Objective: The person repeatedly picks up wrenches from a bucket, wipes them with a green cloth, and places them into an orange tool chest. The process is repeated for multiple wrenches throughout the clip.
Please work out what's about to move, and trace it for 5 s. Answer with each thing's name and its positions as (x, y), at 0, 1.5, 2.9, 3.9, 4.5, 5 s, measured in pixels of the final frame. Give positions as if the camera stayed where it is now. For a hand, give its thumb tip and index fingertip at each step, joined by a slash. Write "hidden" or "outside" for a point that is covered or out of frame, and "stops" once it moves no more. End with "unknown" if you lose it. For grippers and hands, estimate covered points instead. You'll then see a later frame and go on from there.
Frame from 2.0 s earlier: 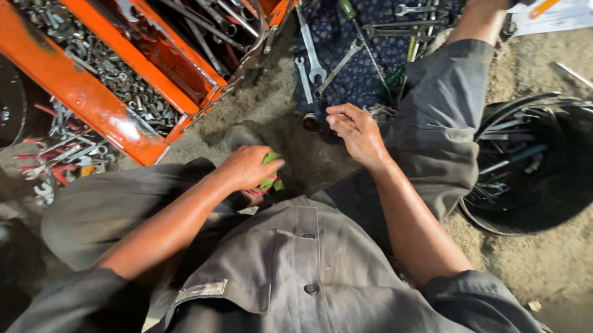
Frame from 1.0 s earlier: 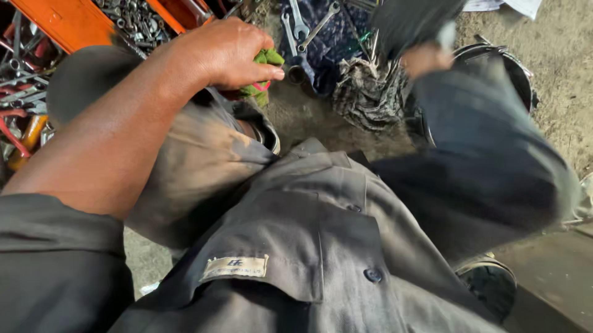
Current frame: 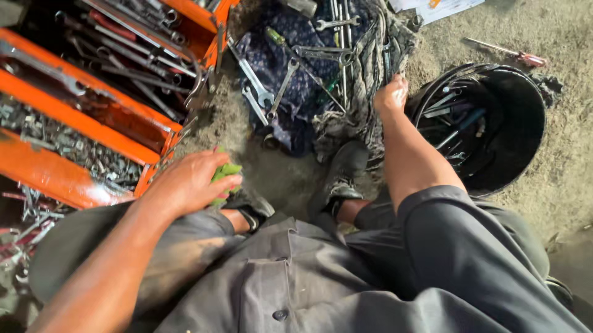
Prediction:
green cloth with pink patches: (223, 178) (234, 131) (330, 159) (198, 120) (259, 221) (246, 223)
long dark wrench: hidden (308, 86) hidden (289, 202) (253, 161) hidden
left hand: (237, 180)/(224, 165) (243, 140)/(238, 114) (313, 161)/(316, 145) (165, 124)/(160, 113) (257, 229)/(246, 217) (255, 215)/(245, 205)
right hand: (391, 81)/(392, 75) (297, 122)/(301, 117) (309, 178)/(307, 168) (309, 217)/(304, 195) (270, 176)/(267, 162) (283, 136)/(285, 118)

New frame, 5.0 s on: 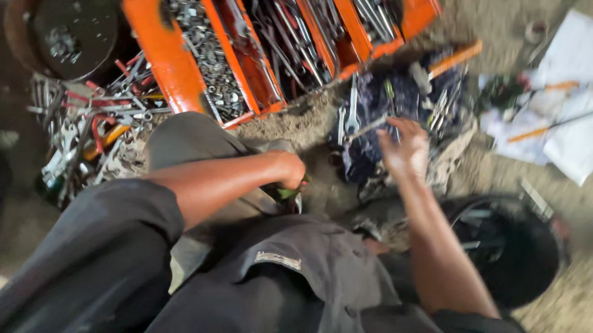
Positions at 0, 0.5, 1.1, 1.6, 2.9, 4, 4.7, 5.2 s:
green cloth with pink patches: (288, 192) (292, 180) (305, 184) (329, 165) (356, 124) (361, 161) (340, 172) (356, 182)
silver open-end wrench: hidden hidden hidden (515, 202) (367, 167) (371, 149) (342, 183) (372, 135)
left hand: (303, 189)/(295, 179) (302, 180)/(284, 169) (316, 182)/(295, 169) (332, 163)/(322, 158) (359, 112)/(355, 114) (371, 153)/(368, 144) (349, 168)/(352, 170) (380, 160)/(380, 168)
right hand: (380, 132)/(390, 120) (477, 214)/(475, 214) (462, 200)/(461, 205) (508, 217)/(502, 208) (376, 189)/(364, 183) (355, 184)/(361, 162) (351, 189)/(348, 193) (369, 175)/(371, 168)

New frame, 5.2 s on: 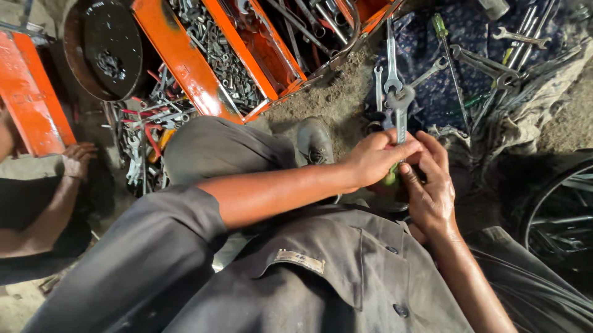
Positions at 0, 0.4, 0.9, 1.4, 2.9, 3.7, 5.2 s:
green cloth with pink patches: (391, 176) (386, 183) (397, 186) (391, 190) (363, 157) (393, 135) (392, 113)
silver open-end wrench: (401, 120) (327, 49) hidden hidden hidden hidden hidden
large silver open-end wrench: hidden hidden hidden hidden hidden outside (407, 158)
left hand: (416, 147)/(420, 155) (317, 75)/(325, 70) (257, 66)/(251, 66) (264, 76)/(260, 63) (373, 143)/(367, 149) (400, 136)/(406, 115) (398, 117)/(377, 116)
right hand: (403, 167)/(406, 158) (384, 190)/(393, 183) (392, 192)/(401, 182) (389, 198)/(397, 191) outside outside (420, 171)/(410, 177)

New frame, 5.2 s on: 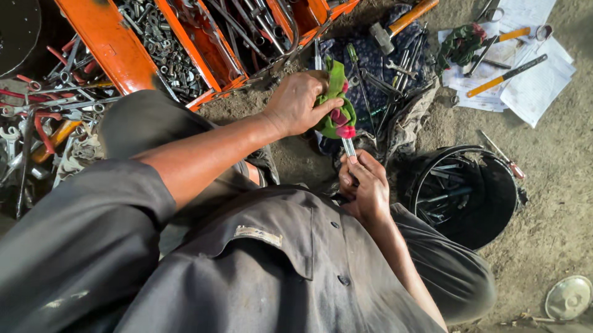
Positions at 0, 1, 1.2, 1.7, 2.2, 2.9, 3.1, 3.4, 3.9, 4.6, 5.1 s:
green cloth with pink patches: (335, 100) (334, 115) (323, 173) (312, 165) (308, 166) (315, 171) (317, 168) (325, 156) (318, 163) (302, 171) (298, 160)
large silver open-end wrench: (347, 142) (383, 123) (340, 115) (277, 65) (199, 12) outside outside hidden hidden hidden hidden
left hand: (341, 104)/(322, 101) (337, 163)/(332, 150) (329, 149)/(312, 149) (278, 60)/(280, 68) (206, 13)/(204, 18) (216, 22)/(203, 16) (213, 21)/(205, 20) (270, 10)/(265, 1) (321, 123)/(323, 124) (305, 161)/(300, 153) (306, 160)/(300, 150)
right hand: (354, 156)/(345, 161) (367, 134)/(359, 135) (340, 139)/(329, 147) (324, 141)/(320, 145) (317, 145)/(316, 150) (324, 152)/(320, 157) (325, 150)/(322, 156) (341, 136)/(339, 140) (335, 175)/(327, 158) (410, 231)/(398, 219) (435, 243)/(434, 241)

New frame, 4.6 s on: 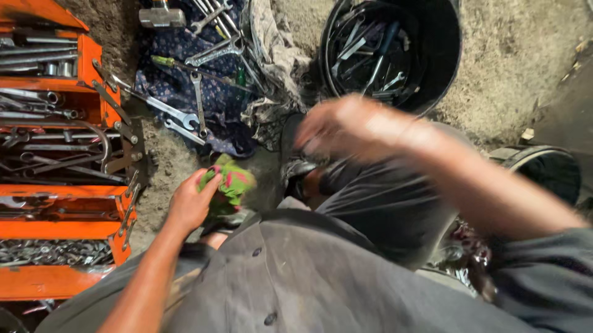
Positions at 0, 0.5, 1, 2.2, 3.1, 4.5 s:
green cloth with pink patches: (228, 185) (212, 185) (217, 184) (227, 182) (222, 133) (219, 171)
small silver open-end wrench: hidden hidden hidden hidden (376, 18) (197, 144)
left hand: (217, 180)/(211, 176) (215, 180)/(207, 176) (221, 179)/(213, 174) (230, 175)/(221, 171) (219, 133)/(220, 124) (213, 159)/(216, 157)
right hand: (318, 141)/(305, 140) (404, 66)/(403, 64) (394, 58)/(391, 59) (406, 64)/(404, 64) (392, 43)/(391, 46) (242, 180)/(221, 175)

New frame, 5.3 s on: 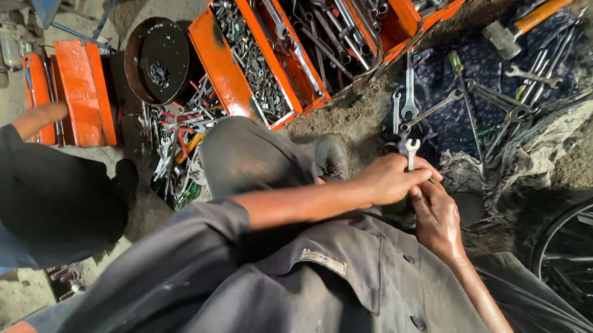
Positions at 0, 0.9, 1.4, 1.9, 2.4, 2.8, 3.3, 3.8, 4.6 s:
green cloth with pink patches: (408, 196) (395, 191) (411, 197) (383, 187) (394, 187) (395, 189) (392, 185) (425, 146) (334, 96)
silver ring-end combination wrench: hidden hidden hidden hidden hidden hidden hidden (432, 123) (403, 147)
left hand: (432, 168)/(436, 176) (288, 74)/(285, 75) (324, 23)/(316, 28) (396, 184)/(398, 175) (403, 188)/(402, 174) (403, 189)/(400, 176) (402, 180)/(402, 169) (439, 160)/(445, 149) (346, 84)/(343, 85)
right hand: (412, 188)/(411, 186) (390, 201)/(410, 203) (400, 203)/(416, 204) (560, 216)/(553, 211) (585, 240)/(592, 243) (553, 214)/(553, 224) (585, 219)/(579, 218) (420, 173)/(421, 170) (396, 182)/(398, 190)

